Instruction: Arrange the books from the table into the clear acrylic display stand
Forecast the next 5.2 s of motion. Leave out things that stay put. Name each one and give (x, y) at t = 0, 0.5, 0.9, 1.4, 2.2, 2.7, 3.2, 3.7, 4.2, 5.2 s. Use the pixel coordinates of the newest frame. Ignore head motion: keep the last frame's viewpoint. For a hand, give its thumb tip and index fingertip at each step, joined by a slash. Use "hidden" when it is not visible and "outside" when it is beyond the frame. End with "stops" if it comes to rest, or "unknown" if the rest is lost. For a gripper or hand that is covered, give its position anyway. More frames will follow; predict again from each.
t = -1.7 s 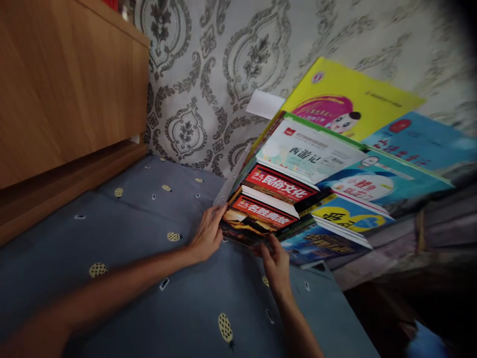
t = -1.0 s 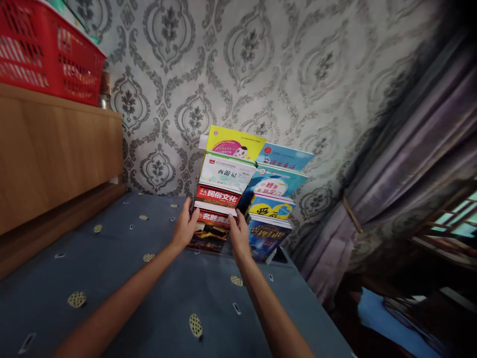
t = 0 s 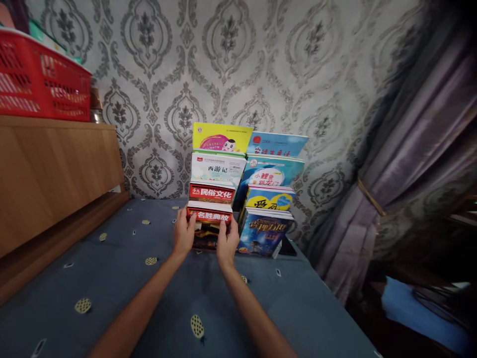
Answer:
left hand: (193, 213)/(195, 208) (195, 203)/(192, 193) (196, 204)/(192, 192) (195, 203)/(192, 192) (195, 203)/(193, 192) (193, 202)/(193, 192) (194, 203)/(194, 192) (192, 202)/(192, 191) (184, 198)/(183, 191) (187, 184)/(190, 178)
right hand: (224, 221)/(227, 212) (227, 205)/(229, 198) (226, 206)/(228, 198) (225, 206)/(228, 198) (225, 205)/(229, 198) (226, 205)/(229, 199) (226, 206)/(230, 198) (227, 206)/(229, 200) (228, 209)/(231, 201) (239, 187)/(240, 181)

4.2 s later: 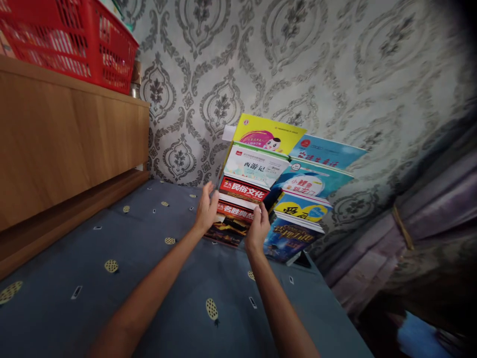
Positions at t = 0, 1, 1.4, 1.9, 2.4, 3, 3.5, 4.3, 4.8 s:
left hand: (216, 189)/(213, 181) (220, 175)/(221, 170) (222, 176)/(227, 174) (226, 157)/(229, 152) (236, 164)/(239, 148) (286, 241)/(284, 216) (287, 237)/(270, 212) (285, 229)/(275, 210) (285, 229)/(275, 210)
right hand: (258, 208)/(259, 200) (276, 189)/(275, 182) (271, 187)/(270, 182) (279, 179)/(282, 170) (294, 195)/(292, 183) (343, 243)/(332, 232) (336, 235)/(320, 223) (331, 229)/(317, 216) (333, 230)/(317, 216)

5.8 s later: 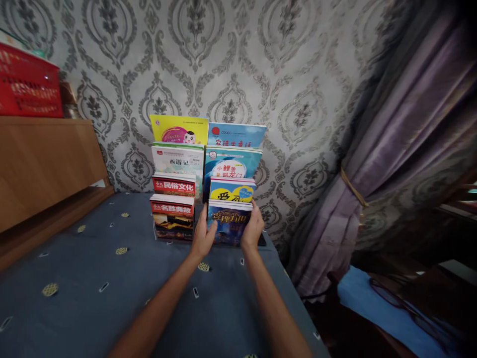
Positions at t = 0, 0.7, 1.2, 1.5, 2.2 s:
left hand: (215, 220)/(208, 202) (214, 215)/(210, 199) (214, 217)/(209, 199) (214, 216)/(208, 199) (211, 232)/(205, 212)
right hand: (256, 208)/(248, 198) (253, 206)/(246, 201) (254, 207)/(246, 202) (254, 207)/(248, 198) (265, 215)/(255, 208)

